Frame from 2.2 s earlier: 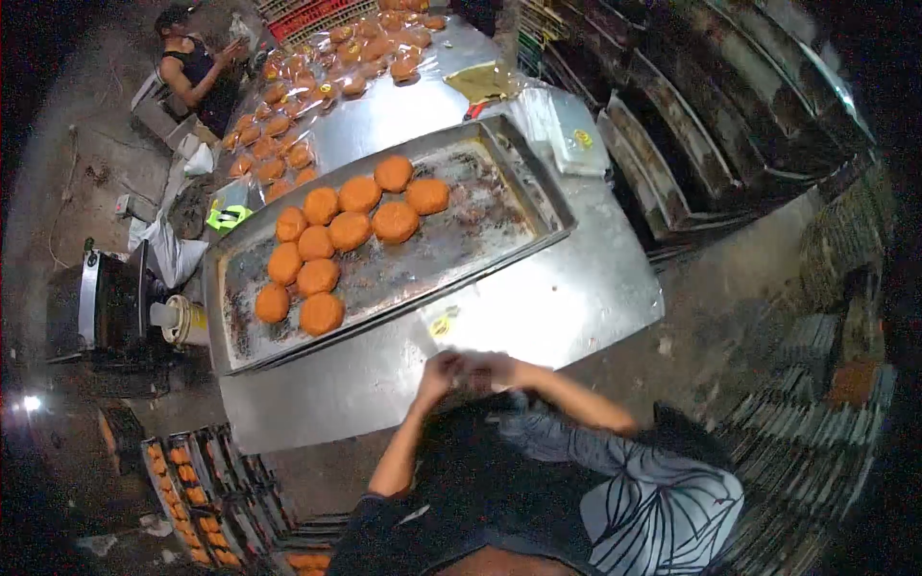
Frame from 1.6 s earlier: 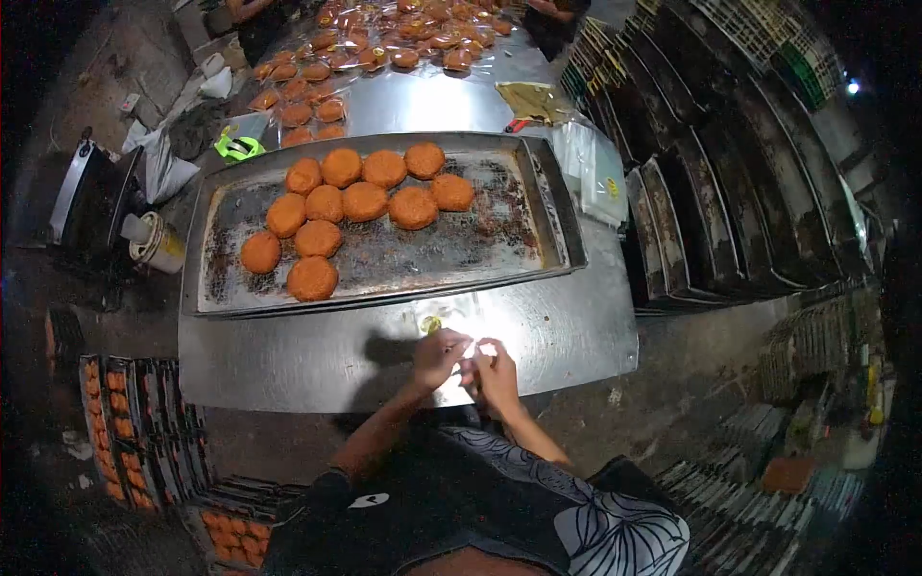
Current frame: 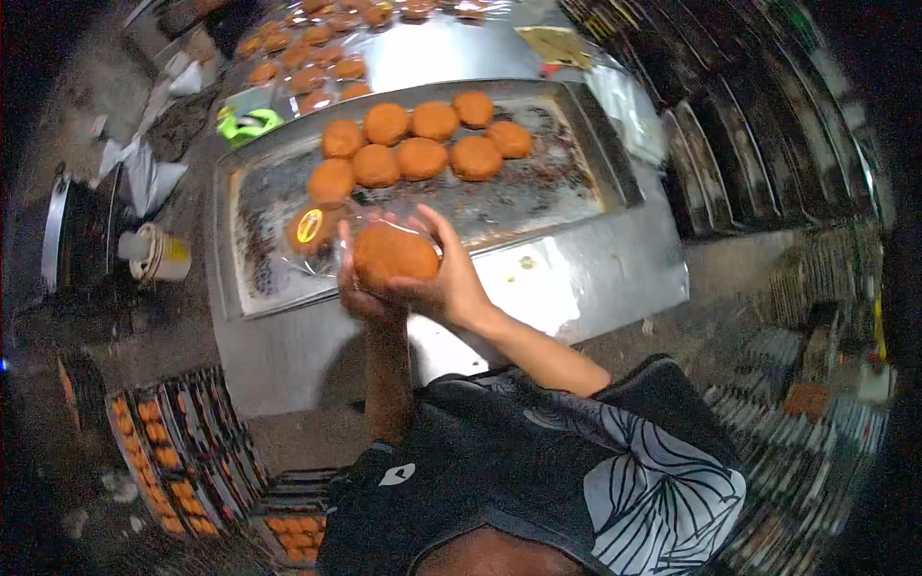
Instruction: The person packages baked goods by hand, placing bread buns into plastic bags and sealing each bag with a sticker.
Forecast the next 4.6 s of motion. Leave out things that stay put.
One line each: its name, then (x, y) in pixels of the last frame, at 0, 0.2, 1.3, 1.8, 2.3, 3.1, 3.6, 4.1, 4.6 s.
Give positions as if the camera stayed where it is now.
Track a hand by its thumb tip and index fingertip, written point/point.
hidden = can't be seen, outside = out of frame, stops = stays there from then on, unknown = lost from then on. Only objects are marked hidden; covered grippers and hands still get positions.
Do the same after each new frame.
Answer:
round golden bun: (393, 256) (422, 229) hidden hidden hidden hidden hidden hidden hidden
round golden bun: (475, 157) (475, 157) (475, 157) (465, 149) (489, 232) outside hidden hidden hidden
round golden bun: (509, 140) (509, 140) (509, 140) (509, 140) (509, 140) (509, 140) (509, 140) (509, 140) (426, 217)
clear plastic bag with yellow label: (350, 242) (411, 218) hidden hidden hidden hidden hidden hidden hidden
clear plastic bag with yellow label: hidden hidden (555, 205) (331, 266) (449, 214) outside hidden hidden hidden
clear plastic bag with yellow label: hidden hidden hidden hidden hidden (523, 299) (545, 291) (441, 234) (377, 235)
left hand: (345, 261)/(358, 223) (452, 269)/(447, 252) (557, 281)/(545, 269) (329, 267)/(320, 259) (472, 249)/(465, 230) (525, 329)/(532, 321) (564, 311)/(558, 310) (451, 236)/(463, 229) (371, 238)/(370, 219)
right hand: (392, 274)/(418, 207) (470, 246)/(480, 211) (600, 219)/(566, 210) (463, 160)/(472, 139) (500, 244)/(547, 192) (561, 234)/(549, 206) (579, 315)/(576, 315) (497, 255)/(480, 243) (447, 243)/(447, 199)

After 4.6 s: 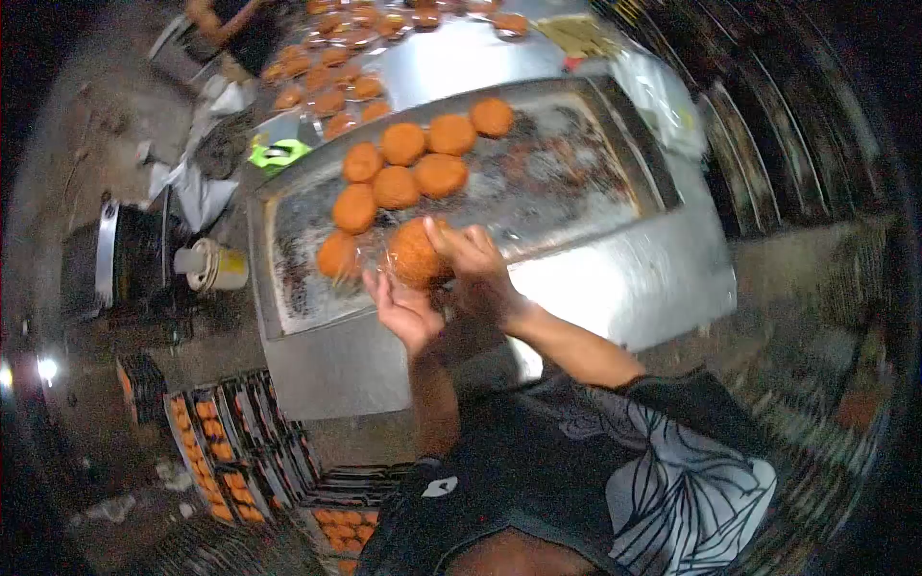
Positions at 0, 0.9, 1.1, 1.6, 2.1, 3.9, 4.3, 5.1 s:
round golden bun: (419, 253) (412, 51) stops
round golden bun: (441, 174) (441, 174) (441, 174) (441, 174) (441, 174) (441, 174) (441, 174) (598, 205)
clear plastic bag with yellow label: (382, 269) (412, 51) stops
clear plastic bag with yellow label: hidden (560, 313) (571, 318) (553, 293) (345, 277) hidden hidden hidden
clear plastic bag with yellow label: hidden hidden hidden hidden hidden (602, 319) (632, 315) (480, 308)
left hand: (373, 274)/(377, 252) (574, 327)/(570, 326) (589, 338)/(588, 336) (568, 301)/(566, 296) (340, 300)/(347, 285) (568, 329)/(568, 333) (591, 327)/(590, 321) (470, 293)/(479, 281)
right hand: (440, 279)/(431, 238) (588, 340)/(576, 326) (606, 364)/(600, 355) (580, 298)/(582, 287) (354, 262)/(343, 256) (580, 354)/(574, 341) (592, 365)/(590, 355) (592, 231)/(602, 208)

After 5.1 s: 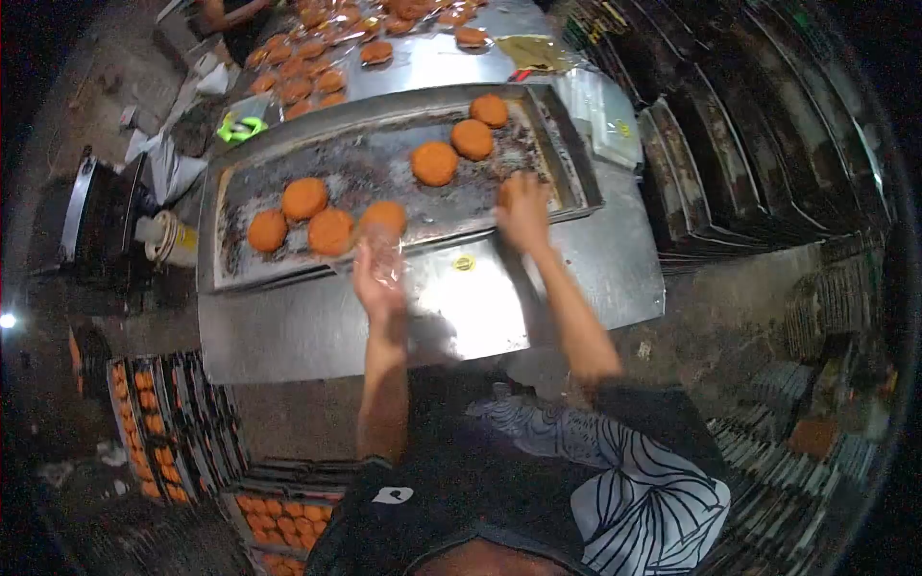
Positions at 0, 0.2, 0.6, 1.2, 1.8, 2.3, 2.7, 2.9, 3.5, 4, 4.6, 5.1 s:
round golden bun: (513, 194) (498, 189) (438, 212) (361, 300) (462, 12) hidden hidden hidden hidden hidden hidden hidden
round golden bun: (383, 222) (383, 222) (383, 222) (383, 222) (383, 222) (383, 222) (383, 222) (383, 222) (383, 222) (383, 222) (345, 232) (376, 241)
clear plastic bag with yellow label: (369, 259) (310, 271) (309, 291) (317, 275) (464, 11) hidden hidden hidden hidden hidden hidden hidden
clear plastic bag with yellow label: hidden hidden hidden hidden (471, 295) (470, 290) (411, 302) (432, 339) (449, 317) (422, 201) (299, 228) (375, 243)
left hand: (364, 248)/(376, 241) (297, 269)/(302, 256) (290, 292)/(296, 282) (318, 287)/(315, 262) (474, 328)/(470, 324) (495, 321)/(493, 321) (419, 307)/(408, 294) (429, 347)/(426, 337) (458, 325)/(457, 315) (403, 263)/(406, 254) (294, 239)/(303, 222) (441, 299)/(440, 274)
right hand: (496, 212)/(508, 191) (500, 195)/(502, 181) (449, 223)/(445, 200) (363, 322)/(384, 243) (450, 185)/(456, 162) (509, 320)/(509, 312) (451, 293)/(453, 291) (467, 321)/(467, 322) (468, 316)/(477, 319) (442, 225)/(414, 225) (343, 235)/(366, 192) (406, 230)/(412, 210)

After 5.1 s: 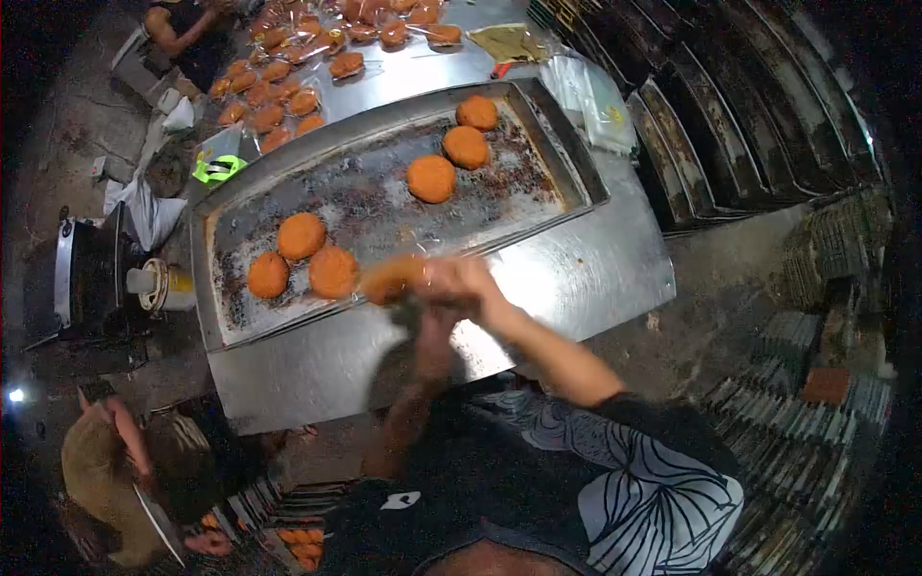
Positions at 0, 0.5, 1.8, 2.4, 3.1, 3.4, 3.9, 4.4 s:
round golden bun: (392, 279) outside hidden hidden hidden hidden hidden hidden
round golden bun: (431, 179) (431, 179) (360, 279) (447, 31) hidden hidden hidden hidden
round golden bun: (465, 147) (465, 147) (465, 147) (465, 147) (465, 147) (465, 147) (386, 281) (424, 287)
clear plastic bag with yellow label: (389, 279) outside hidden hidden hidden hidden hidden hidden
clear plastic bag with yellow label: hidden (486, 301) (314, 246) (447, 34) hidden hidden hidden hidden
clear plastic bag with yellow label: hidden hidden hidden (473, 312) (471, 289) (415, 243) (333, 298) (430, 284)
left hand: (466, 327)/(460, 300) (490, 330)/(494, 325) (326, 278)/(331, 248) (490, 338)/(491, 333) (510, 321)/(507, 317) (408, 253)/(416, 237) (344, 312)/(321, 300) (451, 320)/(461, 323)
right hand: (424, 267)/(425, 243) (497, 352)/(494, 351) (366, 297)/(379, 231) (411, 189)/(414, 154) (521, 281)/(506, 277) (451, 242)/(439, 234) (420, 289)/(401, 269) (453, 307)/(464, 282)

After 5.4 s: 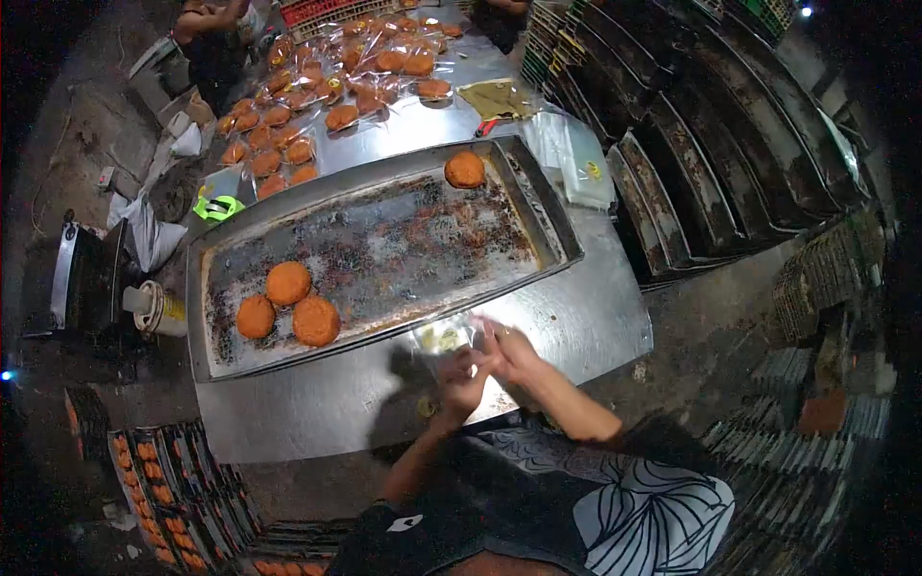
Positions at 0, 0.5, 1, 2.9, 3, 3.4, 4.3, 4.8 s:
round golden bun: (464, 170) (465, 166) (344, 366) hidden hidden hidden hidden hidden
round golden bun: (316, 321) (316, 321) (316, 321) (316, 321) (309, 323) (279, 345) (345, 327) (383, 78)
clear plastic bag with yellow label: (448, 343) (300, 366) (293, 342) hidden hidden hidden hidden hidden
clear plastic bag with yellow label: hidden hidden hidden (290, 370) (239, 388) (239, 336) (331, 305) (380, 83)
left hand: (478, 356)/(473, 350) (300, 364)/(297, 356) (316, 367)/(315, 339) (272, 373)/(283, 358) (238, 381)/(245, 368) (244, 357)/(237, 336) (347, 356)/(370, 325) (457, 398)/(457, 388)
right hand: (486, 320)/(464, 317) (445, 178)/(467, 155) (359, 389)/(343, 344) (314, 342)/(317, 334) (304, 320)/(316, 300) (275, 355)/(280, 297) (363, 366)/(371, 329) (393, 247)/(391, 221)

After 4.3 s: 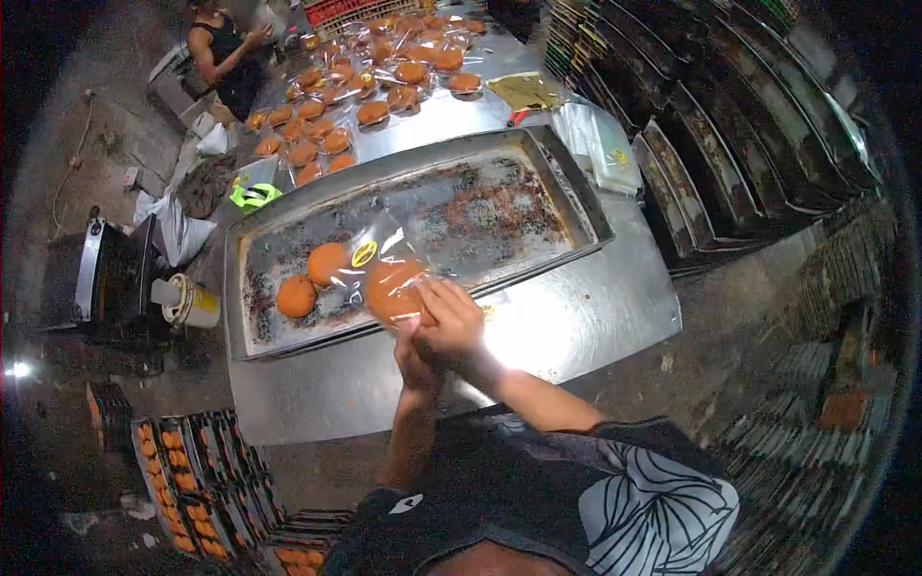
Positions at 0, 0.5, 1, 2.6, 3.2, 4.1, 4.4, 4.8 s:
round golden bun: (398, 291) (433, 64) hidden hidden hidden hidden hidden hidden
round golden bun: (329, 264) (329, 264) (329, 264) (322, 314) (444, 54) hidden hidden hidden
round golden bun: (297, 297) (297, 297) (297, 297) (297, 297) (297, 297) (297, 297) (297, 297) (256, 375)
clear plastic bag with yellow label: (383, 271) (430, 69) hidden hidden hidden hidden hidden hidden
clear plastic bag with yellow label: hidden (501, 341) (502, 322) (308, 308) (444, 54) hidden hidden hidden
clear plastic bag with yellow label: hidden hidden hidden hidden (500, 351) (461, 241) (283, 377) (235, 399)
left hand: (400, 317)/(422, 290) (496, 374)/(495, 365) (523, 345)/(527, 349) (312, 315)/(328, 289) (494, 367)/(492, 359) (481, 331)/(472, 314) (286, 370)/(292, 361) (248, 405)/(242, 389)
right hand: (414, 327)/(425, 290) (444, 215)/(441, 193) (528, 357)/(535, 355) (339, 339)/(333, 291) (485, 327)/(478, 314) (511, 276)/(481, 266) (304, 331)/(302, 313) (259, 388)/(223, 363)

